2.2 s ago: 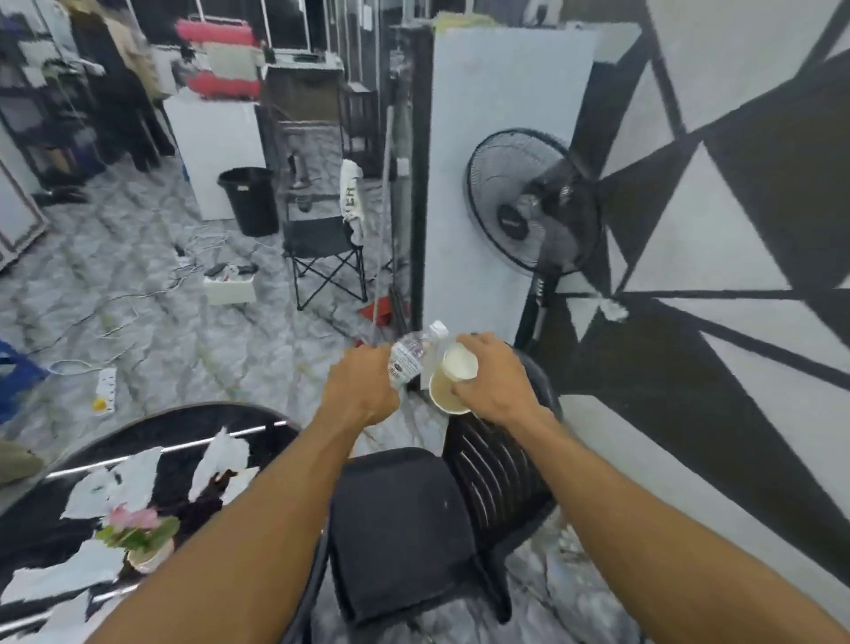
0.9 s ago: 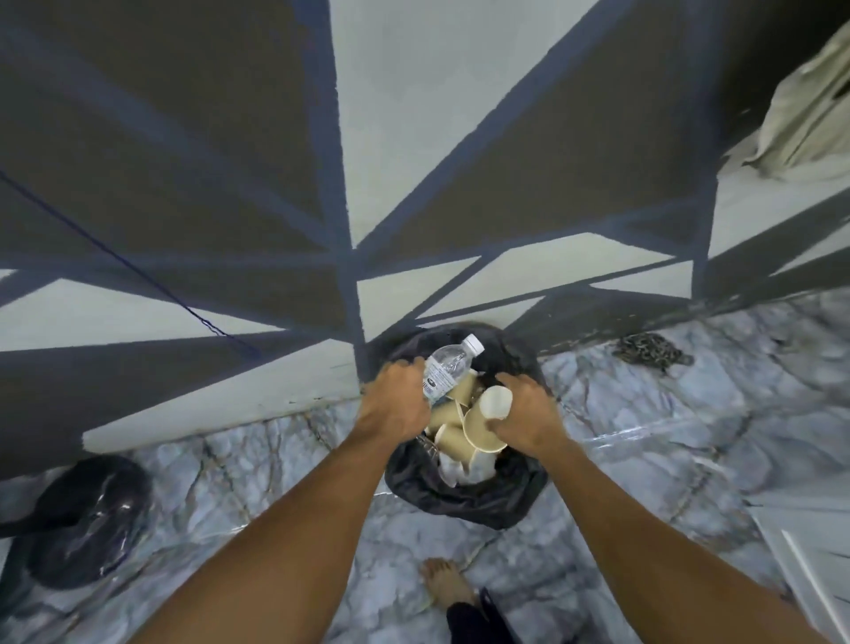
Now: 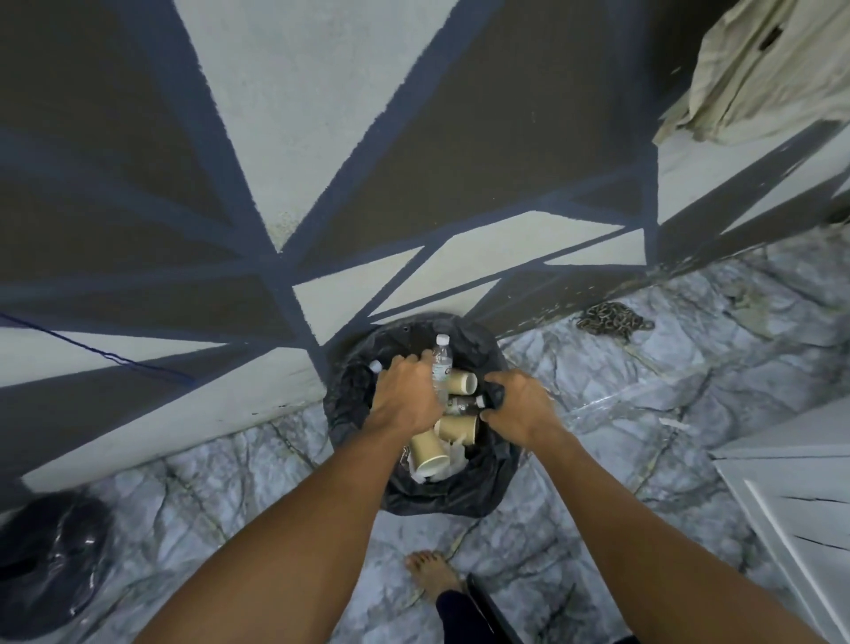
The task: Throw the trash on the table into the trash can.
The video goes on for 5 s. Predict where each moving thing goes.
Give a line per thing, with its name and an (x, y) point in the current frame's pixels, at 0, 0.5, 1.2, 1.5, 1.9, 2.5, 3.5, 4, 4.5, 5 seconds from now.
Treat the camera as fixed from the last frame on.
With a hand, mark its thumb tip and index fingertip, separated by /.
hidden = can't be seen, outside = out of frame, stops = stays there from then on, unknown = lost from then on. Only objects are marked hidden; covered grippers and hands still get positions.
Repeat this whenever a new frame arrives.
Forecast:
bunch of torn white tissues: hidden hidden hidden hidden hidden hidden hidden hidden outside (345, 460)
left hand: (431, 394)/(426, 356) (230, 498)/(217, 448) unknown
right hand: (486, 415)/(484, 384) (286, 477)/(271, 436) unknown

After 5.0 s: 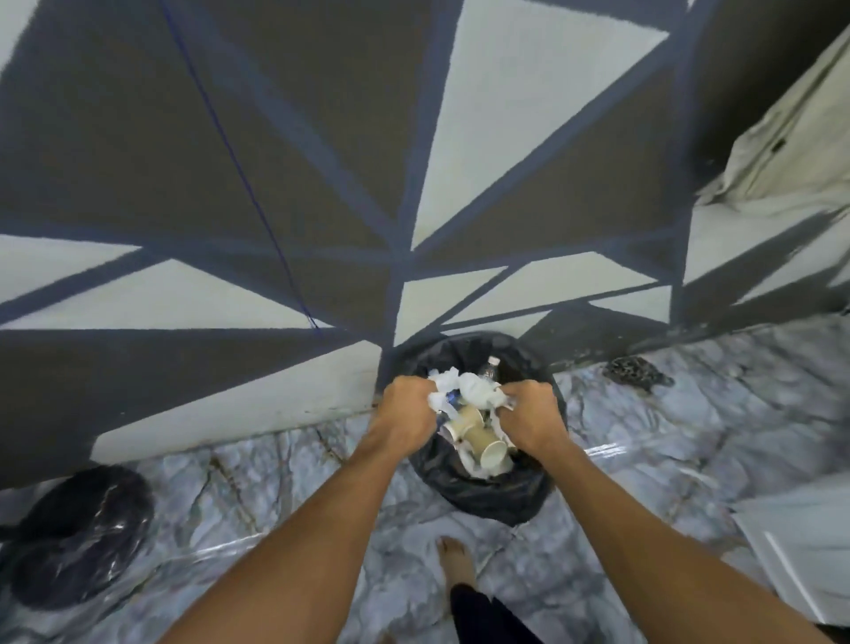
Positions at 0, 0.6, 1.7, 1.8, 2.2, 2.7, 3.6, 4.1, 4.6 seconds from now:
bunch of torn white tissues: (470, 392) (501, 384) (475, 409) stops
left hand: (423, 411)/(428, 413) (490, 372)/(496, 358) (358, 412)/(349, 382) (290, 456)/(276, 421) outside unknown
right hand: (507, 413)/(497, 411) (539, 373)/(531, 364) (384, 400)/(368, 385) (319, 435)/(301, 418) outside unknown

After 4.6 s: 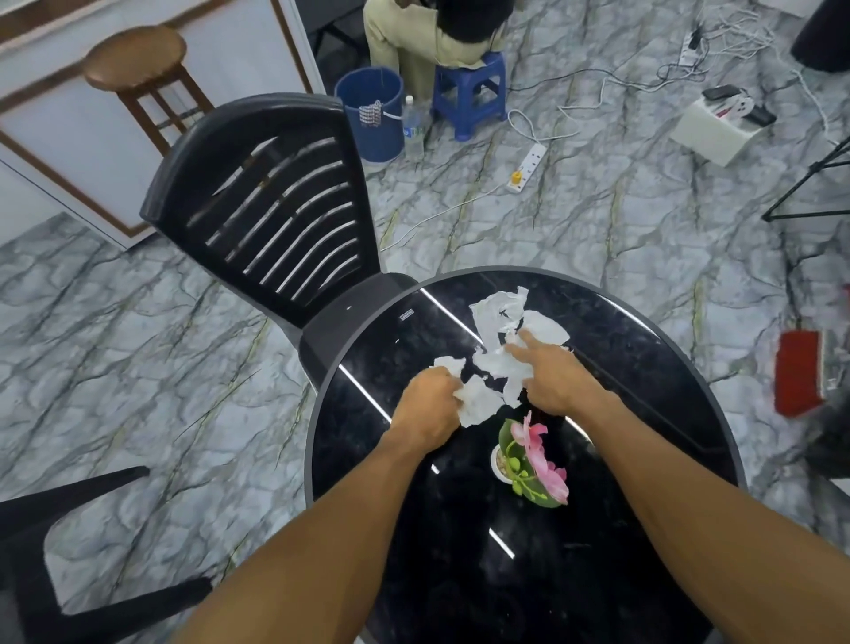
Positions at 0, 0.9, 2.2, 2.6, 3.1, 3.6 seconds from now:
bunch of white tissue scraps: (498, 361) (535, 356) hidden hidden hidden hidden
left hand: (448, 399)/(454, 402) (489, 358)/(498, 368) unknown
right hand: (532, 379)/(511, 342) (573, 377)/(554, 370) unknown

